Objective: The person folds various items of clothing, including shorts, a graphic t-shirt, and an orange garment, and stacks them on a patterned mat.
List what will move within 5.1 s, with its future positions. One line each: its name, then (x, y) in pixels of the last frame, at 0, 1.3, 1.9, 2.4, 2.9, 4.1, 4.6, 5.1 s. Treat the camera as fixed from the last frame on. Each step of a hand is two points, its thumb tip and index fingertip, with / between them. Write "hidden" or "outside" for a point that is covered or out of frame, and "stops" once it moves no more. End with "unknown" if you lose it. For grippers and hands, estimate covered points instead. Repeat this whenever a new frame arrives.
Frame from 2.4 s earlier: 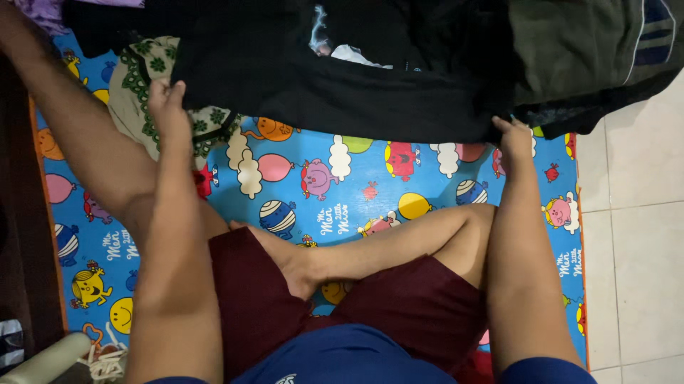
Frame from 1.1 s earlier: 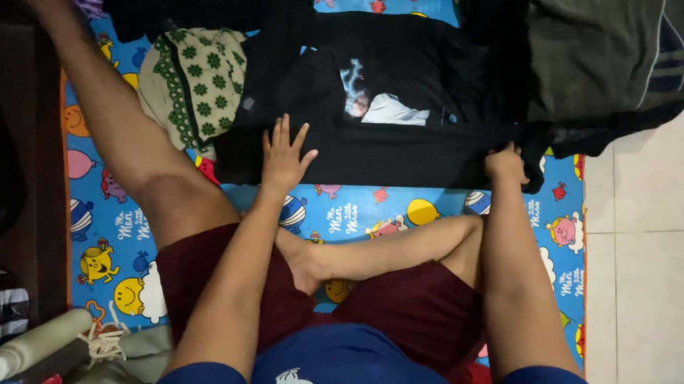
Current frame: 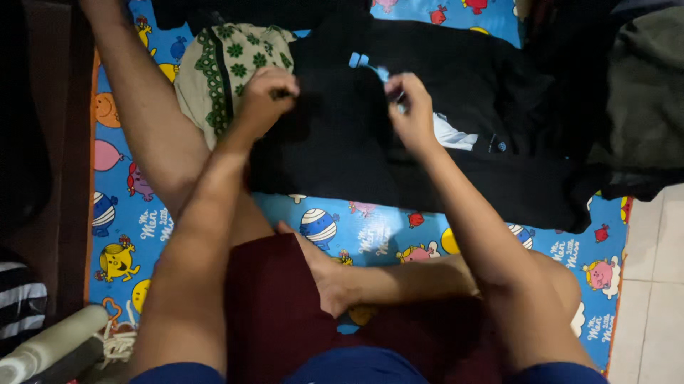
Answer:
black graphic t-shirt: (411, 128) (415, 118) (417, 156) (410, 152) (419, 159) (415, 155) (423, 162) (414, 159)
left hand: (296, 96)/(297, 94) outside (290, 97)/(282, 118) (299, 104)/(295, 102) (291, 111)/(290, 105) (312, 153)/(302, 158) (319, 146)/(312, 131) (357, 153)/(352, 124)
right hand: (393, 103)/(386, 91) (548, 87)/(561, 81) (561, 193)/(571, 186) (514, 160)/(528, 156) (566, 182)/(568, 181) (394, 154)/(397, 156) (421, 154)/(422, 151) (531, 153)/(542, 159)

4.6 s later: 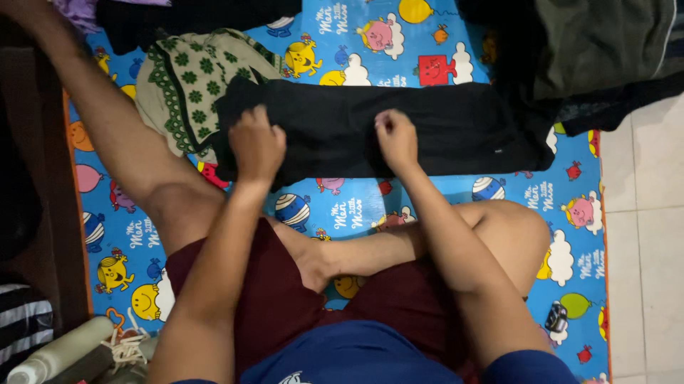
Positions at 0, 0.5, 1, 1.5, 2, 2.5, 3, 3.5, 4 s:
black graphic t-shirt: (379, 130) (377, 131) (376, 134) (381, 136) (372, 135) (374, 135) (369, 132) (344, 134) (363, 123)
left hand: (276, 131)/(267, 118) (315, 132)/(306, 107) (314, 137)/(305, 111) (313, 136)/(305, 107) (314, 135)/(304, 109) (313, 137)/(303, 110) (313, 137)/(303, 111) (315, 137)/(304, 110) (337, 126)/(327, 100)
right hand: (378, 123)/(379, 121) (492, 106)/(506, 111) (514, 111)/(534, 112) (596, 126)/(587, 127) (538, 113)/(562, 124) (509, 123)/(525, 132) (516, 105)/(541, 103) (458, 107)/(468, 103) (471, 110)/(482, 112)

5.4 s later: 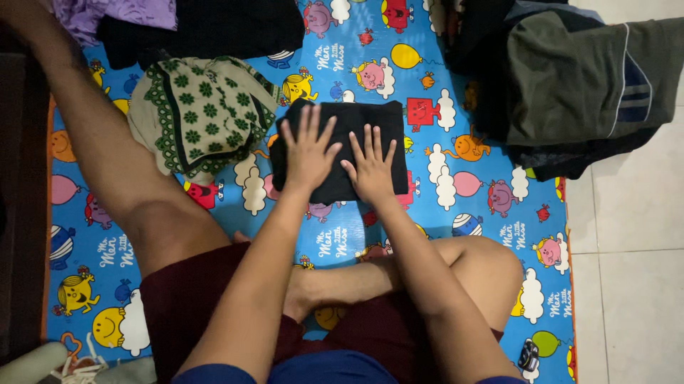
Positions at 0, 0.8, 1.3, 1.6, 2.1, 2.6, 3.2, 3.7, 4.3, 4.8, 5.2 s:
black graphic t-shirt: (340, 149) (345, 156) (388, 139) (678, 62) (613, 61) (603, 73) stops
plain black folded garment: (481, 27) (481, 27) (481, 27) (481, 27) (481, 27) (481, 27) (481, 27) (481, 27) (473, 26) (350, 26) (330, 21)
left hand: (340, 142)/(338, 114) (334, 153)/(326, 126) (321, 167)/(307, 142) (332, 173)/(319, 148) (333, 171)/(318, 150) (332, 174)/(316, 150) (358, 125)/(353, 112) (467, 24)/(441, 14) (456, 2)/(447, 9) (329, 46)/(314, 54) (394, 7)/outside
right hand: (340, 162)/(349, 134) (382, 144)/(390, 145) (414, 139)/(432, 119) outside (523, 100)/(550, 75) (364, 174)/(376, 153) (357, 181)/(371, 154) (390, 157)/(366, 157) (364, 183)/(369, 173) (343, 189)/(357, 163) (347, 185)/(356, 164)

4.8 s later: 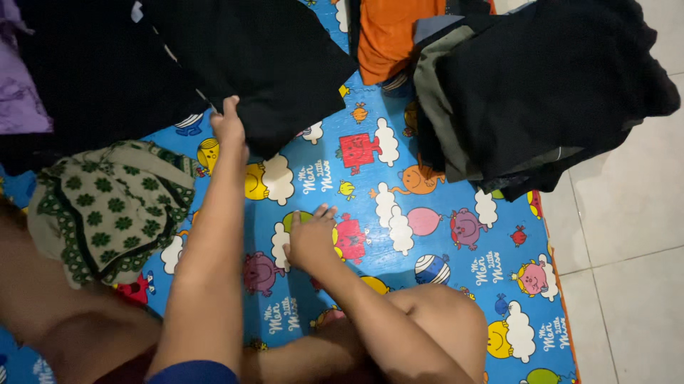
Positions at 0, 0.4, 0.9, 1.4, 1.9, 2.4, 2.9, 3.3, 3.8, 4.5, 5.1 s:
plain black folded garment: (262, 64) (244, 60) (244, 60) (244, 60) hidden hidden hidden hidden hidden hidden hidden
stack of dark clothes with studded gray garment: (369, 75) (369, 75) (375, 6) (337, 24) (274, 82) stops
orange garment: (390, 34) (390, 34) (397, 33) (261, 28) (244, 61) (238, 208) (250, 261) (202, 281) (192, 305) (290, 242) (291, 229)
left hand: (239, 93)/(231, 102) (303, 35)/outside (392, 26)/(360, 34) (247, 43)/(247, 40) (253, 122)/(249, 127) (303, 248)/(303, 233) (240, 273)/(253, 273) (218, 245)/(233, 214) outside/(3, 234) (195, 223)/(169, 212) (258, 252)/(256, 249)
right hand: (284, 248)/(297, 214) (292, 238)/(301, 210) (317, 222)/(327, 205) (287, 234)/(295, 217) (294, 237)/(299, 214) (306, 205)/(302, 199) (335, 213)/(334, 201) (299, 243)/(301, 216) (380, 223)/(369, 210) (317, 243)/(317, 234) (344, 233)/(348, 227)

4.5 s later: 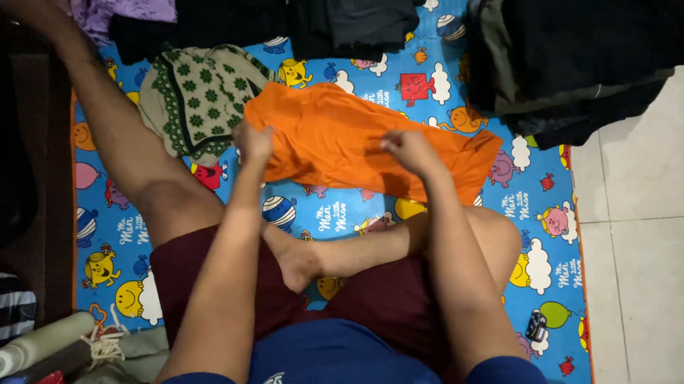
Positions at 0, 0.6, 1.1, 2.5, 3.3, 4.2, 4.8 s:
orange garment: (358, 144) (356, 141) (346, 131) (373, 128) (380, 80) (364, 74) (358, 94)
left hand: (270, 128)/(247, 119) (315, 169)/(314, 165) (329, 162)/(323, 176) (317, 97)/(313, 97) (221, 3)/(200, 1) (175, 24)/(173, 1) (205, 36)/(205, 20)
right hand: (382, 147)/(379, 144) (400, 152)/(402, 151) (381, 133)/(392, 115) (447, 92)/(449, 88) (557, 58)/(567, 56) (557, 48)/outside (539, 63)/(547, 28)

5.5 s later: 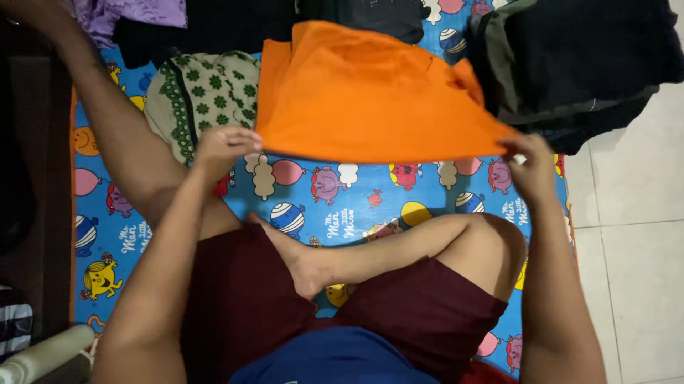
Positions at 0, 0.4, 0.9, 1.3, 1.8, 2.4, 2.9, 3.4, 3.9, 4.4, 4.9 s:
orange garment: (369, 101) (367, 144) (368, 132) (370, 134) (369, 148) (365, 148) (360, 148) (357, 149) (383, 155) (358, 158) (346, 158)
left hand: (262, 143)/(259, 139) (264, 184)/(266, 179) (329, 109)/(318, 90) (361, 147)/(355, 123) (359, 160)/(353, 135) (360, 162)/(352, 135) (384, 172)/(381, 147) (387, 173)/(383, 148) (409, 156)/(409, 148) (336, 144)/(335, 145) (317, 162)/(299, 144)
right hand: (510, 154)/(503, 141) (505, 184)/(502, 180) (436, 111)/(456, 88) (393, 143)/(416, 123) (406, 150)/(421, 133) (455, 152)/(478, 155) (444, 151)/(458, 157) (438, 154)/(445, 160) (467, 133)/(479, 132) (355, 161)/(358, 154) (368, 150)/(369, 138)

